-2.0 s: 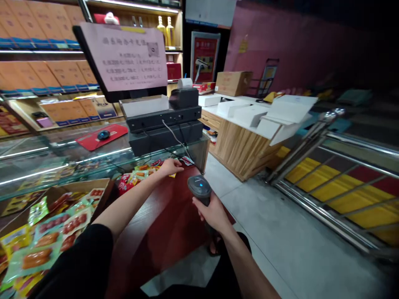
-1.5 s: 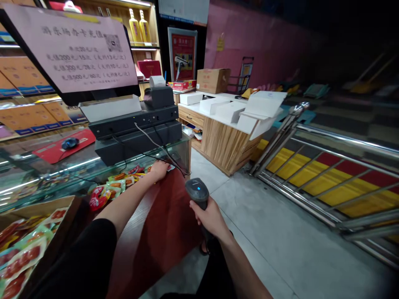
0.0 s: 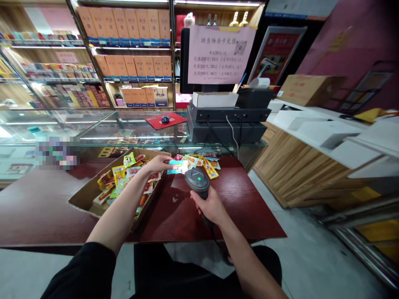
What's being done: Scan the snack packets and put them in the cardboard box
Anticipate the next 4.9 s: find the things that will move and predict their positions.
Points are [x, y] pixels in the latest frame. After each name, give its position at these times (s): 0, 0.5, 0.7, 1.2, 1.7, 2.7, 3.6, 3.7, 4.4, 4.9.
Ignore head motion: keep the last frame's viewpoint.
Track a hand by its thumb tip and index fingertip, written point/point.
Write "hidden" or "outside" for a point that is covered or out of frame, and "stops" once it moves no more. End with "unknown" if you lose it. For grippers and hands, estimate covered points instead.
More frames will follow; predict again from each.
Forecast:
gray handheld barcode scanner: [198, 183] [188, 187] [185, 187] [223, 187] [238, 197] [216, 183] [213, 182] [210, 182] [215, 181] [242, 185]
blue snack packet: [178, 167] [151, 162] [129, 178] stops
long yellow snack packet: [209, 169] [209, 169] [209, 169] [209, 169] [213, 173] [190, 175] [179, 165] [167, 161] [151, 168] [140, 173]
left hand: [178, 170]/[177, 165] [152, 166]/[150, 161] [139, 165]/[138, 159] [198, 170]/[199, 166] [211, 170]/[214, 170] [195, 177]/[193, 174] [183, 167]/[182, 163] [171, 163]/[169, 159] [186, 162]/[184, 159] [215, 166]/[215, 160]
right hand: [191, 191]/[195, 192] [183, 197]/[186, 196] [181, 198]/[185, 197] [217, 194]/[218, 194] [231, 202]/[232, 205] [213, 190]/[215, 190] [210, 191]/[211, 189] [207, 190]/[209, 189] [212, 190]/[214, 188] [238, 192]/[238, 189]

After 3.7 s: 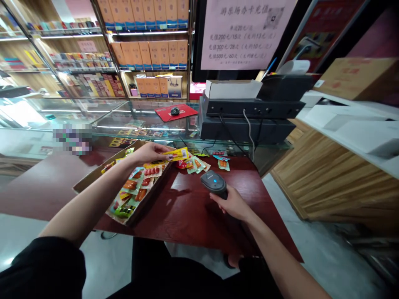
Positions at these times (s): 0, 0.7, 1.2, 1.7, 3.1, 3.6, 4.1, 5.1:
gray handheld barcode scanner: [214, 184] [221, 185] [253, 192] hidden [206, 196] [202, 192] hidden [244, 172]
long yellow snack packet: [170, 157] [154, 162] [142, 165] stops
blue snack packet: [221, 157] [221, 157] [226, 158] [222, 169] [180, 181] [156, 159] hidden hidden
green snack packet: [224, 164] [224, 164] [224, 164] [222, 176] [216, 184] stops
left hand: [172, 160]/[172, 155] [189, 160]/[188, 156] [224, 166]/[224, 160] [225, 172]/[224, 167] [185, 187]/[180, 180] [157, 163]/[153, 159] [161, 162]/[158, 160] [218, 165]/[215, 158]
right hand: [210, 194]/[212, 192] [216, 195]/[219, 192] [246, 200]/[247, 196] unknown

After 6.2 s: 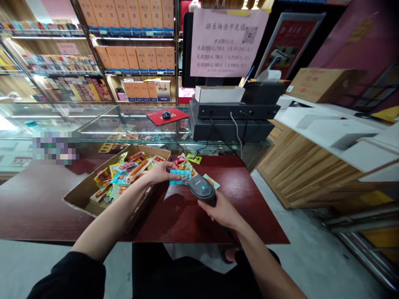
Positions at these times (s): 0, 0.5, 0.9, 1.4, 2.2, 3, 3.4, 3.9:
gray handheld barcode scanner: [203, 190] [204, 190] [195, 189] [216, 189] [249, 202] [222, 203] [218, 200] [217, 203]
blue snack packet: [181, 177] [180, 177] [119, 175] [119, 175] hidden hidden hidden hidden
green snack packet: [211, 181] [211, 181] [211, 181] [212, 182] [213, 184] [197, 180] [194, 180] [193, 180]
left hand: [181, 180]/[178, 173] [180, 179]/[177, 172] [145, 156]/[139, 152] [188, 167]/[184, 163] [207, 187]/[213, 183] [201, 184]/[199, 177] [196, 181]/[193, 176] [195, 181]/[192, 176]
right hand: [199, 201]/[198, 191] [197, 201]/[198, 195] [189, 201]/[191, 195] [211, 199]/[214, 198] [242, 210]/[244, 211] [217, 212]/[219, 209] [213, 211]/[215, 208] [212, 212]/[214, 210]

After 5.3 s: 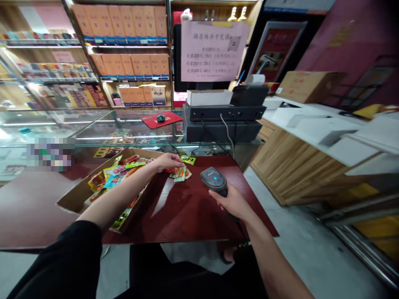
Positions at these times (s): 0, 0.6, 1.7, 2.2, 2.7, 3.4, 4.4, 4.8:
gray handheld barcode scanner: [214, 181] [238, 188] [221, 202] [220, 203] [206, 195] [182, 192] [233, 203] [242, 206]
green snack packet: [188, 159] [194, 164] [199, 180] [201, 182] [181, 171] hidden hidden hidden
left hand: [187, 167]/[183, 164] [200, 167]/[194, 163] [200, 184]/[197, 178] [202, 184]/[199, 181] [181, 173]/[179, 167] [128, 161]/[128, 159] [189, 173]/[184, 162] [207, 180]/[207, 172]
right hand: [209, 191]/[213, 188] [234, 197]/[234, 192] [217, 212]/[217, 206] [216, 213]/[217, 208] [203, 205]/[204, 201] [177, 203]/[181, 199] [228, 212]/[230, 211] [236, 215]/[237, 214]

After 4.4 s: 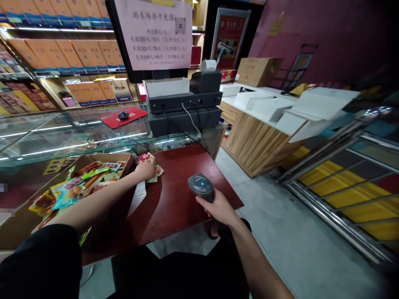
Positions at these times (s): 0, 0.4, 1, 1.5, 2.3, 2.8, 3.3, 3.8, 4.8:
gray handheld barcode scanner: [201, 188] [209, 189] [209, 191] [195, 189] [188, 186] [184, 184] [158, 186] [191, 182] [200, 184]
red snack packet: [145, 159] [150, 161] [158, 165] [165, 169] [165, 167] [159, 162] hidden hidden [101, 177]
left hand: [160, 168]/[155, 158] [178, 172]/[178, 164] unknown
right hand: [197, 198]/[200, 196] [204, 199]/[206, 198] [204, 200]/[206, 200] [190, 200]/[194, 199] [183, 195]/[187, 195] [177, 194]/[182, 194] [153, 199]/[159, 196] [185, 192]/[190, 192] [195, 193]/[198, 194]

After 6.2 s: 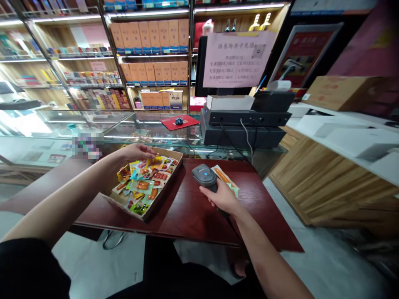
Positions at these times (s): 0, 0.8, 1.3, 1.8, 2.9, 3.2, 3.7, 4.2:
gray handheld barcode scanner: [205, 178] [261, 197] [265, 205] [256, 205] [242, 195] [248, 196] [276, 209] hidden
green snack packet: [224, 192] [224, 192] [226, 191] [227, 180] hidden hidden hidden hidden
green snack packet: [234, 190] [234, 190] [234, 190] [234, 190] [234, 190] [234, 190] [234, 190] [240, 202]
left hand: [157, 159]/[156, 156] [228, 187]/[225, 182] [226, 201]/[230, 189] [229, 182]/[224, 177] [145, 139]/[143, 141] [170, 150]/[168, 153] [245, 194]/[238, 190] [234, 211]/[238, 202]
right hand: [200, 187]/[203, 185] [253, 205]/[254, 199] [258, 212]/[258, 210] [249, 213]/[249, 212] [236, 204]/[239, 205] [242, 204]/[243, 204] [268, 216]/[268, 218] unknown

